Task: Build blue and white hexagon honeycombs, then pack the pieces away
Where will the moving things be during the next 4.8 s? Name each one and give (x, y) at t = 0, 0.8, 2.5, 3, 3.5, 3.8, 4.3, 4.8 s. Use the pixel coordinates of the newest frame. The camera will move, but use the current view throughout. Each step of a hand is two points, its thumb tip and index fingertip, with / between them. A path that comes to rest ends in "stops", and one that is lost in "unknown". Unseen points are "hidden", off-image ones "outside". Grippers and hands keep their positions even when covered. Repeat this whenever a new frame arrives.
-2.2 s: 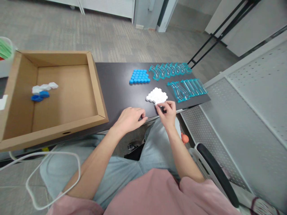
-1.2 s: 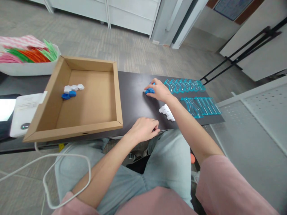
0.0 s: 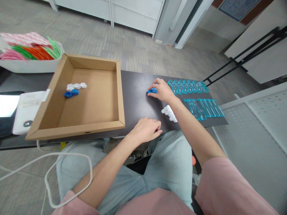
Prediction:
white hexagon piece: (77, 85) (77, 85) hidden (77, 85) (77, 75) (136, 79) (158, 116) (153, 114)
right hand: (148, 94)/(147, 90) (148, 94)/(148, 90) (74, 93)/(70, 90) (80, 88)/(77, 84) (76, 79)/(73, 74) (133, 86)/(132, 80) (163, 118)/(157, 116) (187, 119)/(184, 116)

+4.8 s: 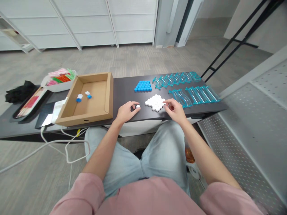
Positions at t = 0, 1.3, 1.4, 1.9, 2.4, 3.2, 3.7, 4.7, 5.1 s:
white hexagon piece: (138, 107) (149, 108) (150, 107) (150, 107) (150, 107) (150, 107) (150, 107) hidden hidden
white hexagon piece: (87, 93) (87, 93) (87, 93) (87, 93) (87, 93) (87, 93) (87, 93) (87, 93) (90, 83)
left hand: (139, 108)/(138, 105) (148, 110)/(148, 107) (148, 110)/(149, 107) (149, 110)/(149, 107) (149, 109)/(148, 107) (149, 109)/(147, 110) (147, 111)/(147, 111) (87, 94)/(90, 92) (90, 82)/(92, 82)
right hand: (164, 105)/(162, 103) (164, 108)/(164, 105) (164, 108)/(164, 105) (165, 108)/(164, 106) (164, 108)/(164, 106) (164, 108)/(164, 106) (161, 111)/(161, 111) stops

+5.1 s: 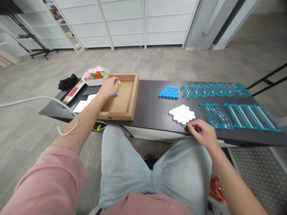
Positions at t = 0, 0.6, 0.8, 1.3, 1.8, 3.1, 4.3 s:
white hexagon piece: (119, 82) (163, 111) (164, 116) (168, 116) (170, 116) stops
left hand: (119, 82)/(121, 82) (165, 111)/(163, 110) (164, 118)/(163, 115) (167, 120)/(166, 115) stops

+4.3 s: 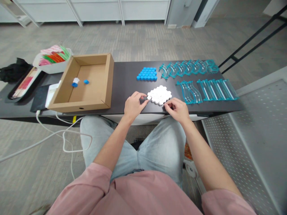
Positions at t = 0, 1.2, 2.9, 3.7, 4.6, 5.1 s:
blue hexagon piece: (86, 82) (86, 82) (89, 79) (142, 85) (144, 80) (144, 80)
right hand: (165, 104)/(166, 108) (165, 104)/(166, 108) (85, 79)/(83, 77) (143, 86)/(143, 83) (140, 83)/(141, 80) (141, 83)/(141, 79)

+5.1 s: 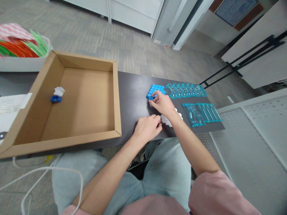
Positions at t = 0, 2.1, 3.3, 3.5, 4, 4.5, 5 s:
white hexagon piece: (60, 90) (66, 88) (179, 110) (179, 110) (180, 111) (178, 111) (176, 111)
left hand: (159, 123)/(158, 124) (159, 124)/(163, 120) (157, 121)/(153, 122) stops
right hand: (150, 101)/(151, 97) (65, 89)/(64, 85) (180, 109)/(178, 107) (182, 106)/(179, 106) (180, 109)/(181, 108) (178, 110)/(178, 109) (177, 110)/(176, 109)

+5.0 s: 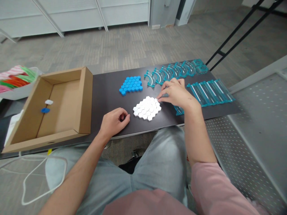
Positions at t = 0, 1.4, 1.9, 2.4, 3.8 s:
blue hexagon piece: (45, 110) (46, 109) (103, 92) (129, 95) (130, 94)
left hand: (128, 115)/(126, 118) (140, 117)/(141, 117) (128, 118)/(132, 118) stops
right hand: (155, 99)/(157, 98) (49, 111)/(51, 109) (104, 92)/(106, 89) (131, 98)/(130, 96) (131, 95)/(129, 94)

